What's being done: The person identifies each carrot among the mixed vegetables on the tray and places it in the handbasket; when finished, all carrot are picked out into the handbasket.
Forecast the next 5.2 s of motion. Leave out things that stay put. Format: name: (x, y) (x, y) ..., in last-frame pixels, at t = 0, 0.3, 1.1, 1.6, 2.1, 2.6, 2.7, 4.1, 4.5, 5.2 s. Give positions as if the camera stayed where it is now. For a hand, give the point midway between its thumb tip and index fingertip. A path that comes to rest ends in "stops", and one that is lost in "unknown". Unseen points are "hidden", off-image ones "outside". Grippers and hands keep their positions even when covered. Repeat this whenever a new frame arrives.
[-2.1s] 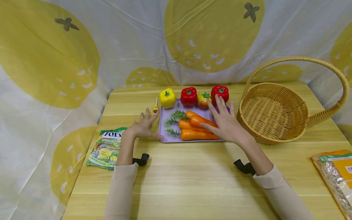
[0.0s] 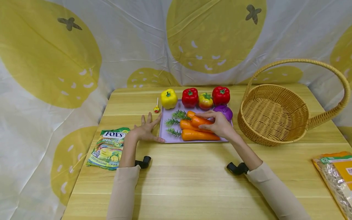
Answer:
orange carrot with green top: (205, 123) (208, 122) (254, 106) (280, 101) (301, 91) (289, 88) (288, 88) (274, 108) stops
right hand: (194, 122) (197, 120) (243, 103) (271, 96) (290, 82) (279, 78) (277, 79) (260, 101) stops

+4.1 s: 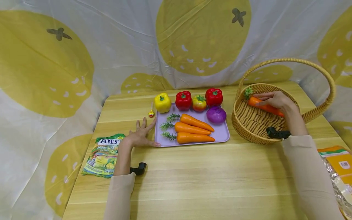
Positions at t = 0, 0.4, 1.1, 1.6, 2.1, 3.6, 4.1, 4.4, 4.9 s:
right hand: (252, 101) (252, 101) (252, 98) (253, 100) (226, 111) (184, 118) stops

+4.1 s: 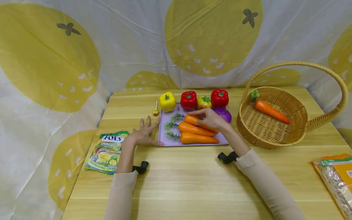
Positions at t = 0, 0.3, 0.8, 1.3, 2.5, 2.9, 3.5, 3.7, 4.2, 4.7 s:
orange carrot with green top: (200, 123) (200, 123) (202, 121) (227, 116) (278, 112) (285, 104) (282, 100) (279, 107) (274, 113) (269, 117)
right hand: (188, 119) (188, 120) (190, 118) (214, 110) (265, 103) (269, 95) (268, 90) (264, 97) (260, 105) (256, 110)

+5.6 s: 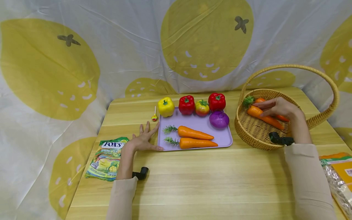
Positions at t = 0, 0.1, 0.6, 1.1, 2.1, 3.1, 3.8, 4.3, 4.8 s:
right hand: (254, 110) (254, 110) (255, 110) (255, 110) (255, 106) (224, 116) (185, 125) (181, 129) (180, 131)

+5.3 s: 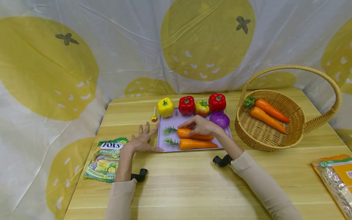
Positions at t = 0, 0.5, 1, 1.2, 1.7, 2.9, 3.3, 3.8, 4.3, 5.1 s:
orange carrot with green top: (195, 134) (196, 133) (198, 131) (200, 129) (213, 123) (261, 116) (271, 112) (283, 112) (286, 108) (280, 107)
right hand: (179, 132) (180, 131) (183, 128) (185, 126) (197, 117) (244, 106) (258, 103) (269, 102) (271, 97) (263, 97)

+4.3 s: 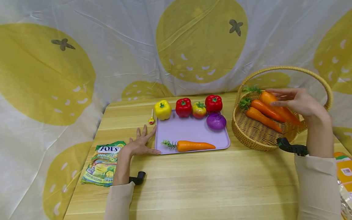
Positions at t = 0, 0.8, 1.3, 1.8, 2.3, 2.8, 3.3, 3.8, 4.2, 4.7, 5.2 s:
orange carrot with green top: (280, 108) (274, 106) (271, 112) (271, 112) (271, 112) (270, 112) (267, 116) (266, 118) stops
right hand: (265, 97) (258, 98) (255, 104) (255, 104) (255, 104) (254, 106) (251, 110) stops

